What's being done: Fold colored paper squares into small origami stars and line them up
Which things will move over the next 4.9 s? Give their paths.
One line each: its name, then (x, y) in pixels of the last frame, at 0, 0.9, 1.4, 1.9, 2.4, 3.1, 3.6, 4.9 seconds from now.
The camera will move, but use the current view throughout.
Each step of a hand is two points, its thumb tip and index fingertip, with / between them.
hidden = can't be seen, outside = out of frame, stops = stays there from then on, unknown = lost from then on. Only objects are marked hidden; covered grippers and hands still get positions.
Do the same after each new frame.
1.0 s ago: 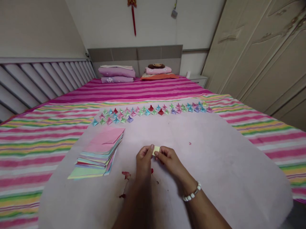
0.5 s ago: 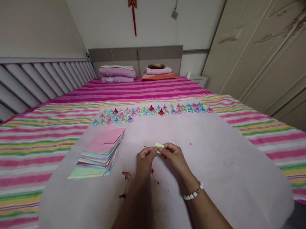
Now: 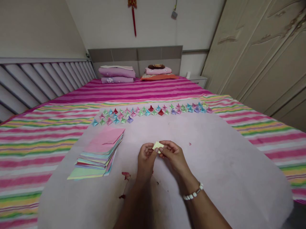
left hand: (158, 148)/(154, 146) (159, 149)/(157, 148) (157, 151)/(156, 150) (158, 149)/(157, 151) (161, 149)/(153, 140) (160, 150)/(160, 146) (160, 150)/(159, 151) (160, 149)/(161, 153)
right hand: (159, 147)/(160, 143) (160, 149)/(160, 148) (159, 150)/(159, 149) (160, 151)/(159, 150) stops

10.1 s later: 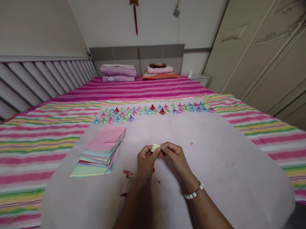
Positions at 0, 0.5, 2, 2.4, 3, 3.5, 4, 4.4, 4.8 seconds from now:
pale yellow origami star: (156, 148) (158, 146) (162, 147) (160, 148) (161, 151) (161, 153) (160, 148) stops
left hand: (161, 147)/(159, 149) (159, 147)/(159, 151) (156, 145)/(156, 142) (159, 150)/(158, 149) (159, 151)/(159, 149) (158, 151)/(159, 151) (161, 149)/(157, 145) stops
right hand: (161, 146)/(160, 152) (162, 145)/(162, 149) (162, 148)/(163, 147) (161, 149)/(161, 148) (163, 151)/(163, 150) (163, 151)/(163, 150) (162, 150)/(162, 143) (164, 146)/(162, 148) (163, 147)/(162, 146)

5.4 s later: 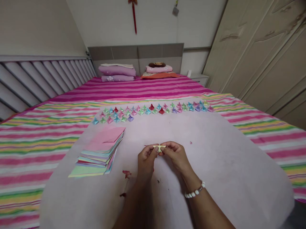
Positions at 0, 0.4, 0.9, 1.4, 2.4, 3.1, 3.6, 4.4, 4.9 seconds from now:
left hand: (158, 147)/(159, 146) (157, 145)/(159, 147) (158, 147)/(160, 147) (155, 146)/(158, 154) (160, 150)/(163, 149) (157, 150)/(160, 151) (155, 150)/(157, 151) (153, 154)/(160, 150) (157, 152)/(160, 151)
right hand: (160, 147)/(161, 146) (159, 148)/(161, 147) (160, 148)/(160, 146) (159, 146)/(160, 149) (163, 145)/(167, 152) (161, 150)/(160, 149) (166, 150)/(164, 151) (167, 148)/(163, 152) (164, 151)/(162, 151)

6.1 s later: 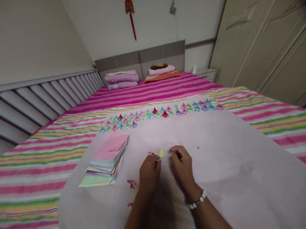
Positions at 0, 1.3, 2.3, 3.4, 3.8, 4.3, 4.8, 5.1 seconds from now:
pale yellow origami star: (161, 153) (141, 123) (134, 127) stops
pink paper square: (111, 147) (111, 147) (111, 147) (111, 147) (111, 147) (111, 147) (108, 156) (107, 157)
left hand: (157, 162)/(161, 160) (140, 126)/(138, 122) (119, 158)/(122, 155) (104, 161)/(109, 154) (116, 149)/(121, 147) (110, 172)/(108, 159) (107, 172)/(108, 160) (105, 167)/(107, 165)

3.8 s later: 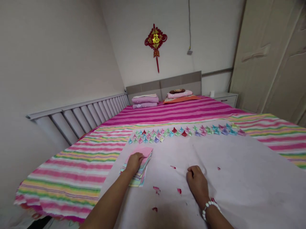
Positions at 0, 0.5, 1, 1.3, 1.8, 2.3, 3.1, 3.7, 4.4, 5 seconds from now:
pink paper square: (142, 155) (142, 155) (137, 162) (137, 162) (128, 148) (154, 168) (192, 195) (188, 204) (189, 220) (190, 224)
left hand: (143, 157)/(146, 157) (138, 176)/(137, 164) (137, 174)/(137, 165) (137, 170)/(137, 169) (121, 148)/(120, 152) (144, 164)/(145, 167) (171, 197)/(167, 184) (180, 209)/(174, 190) (178, 217)/(177, 212) (181, 213)/(183, 220)
right hand: (190, 171)/(188, 172) (191, 171)/(188, 172) (190, 172)/(188, 172) (191, 171)/(189, 172) (190, 171)/(188, 172) (191, 168)/(190, 171) (204, 198)/(195, 189) (206, 218)/(212, 180) (206, 223)/(203, 220) (204, 226)/(203, 225)

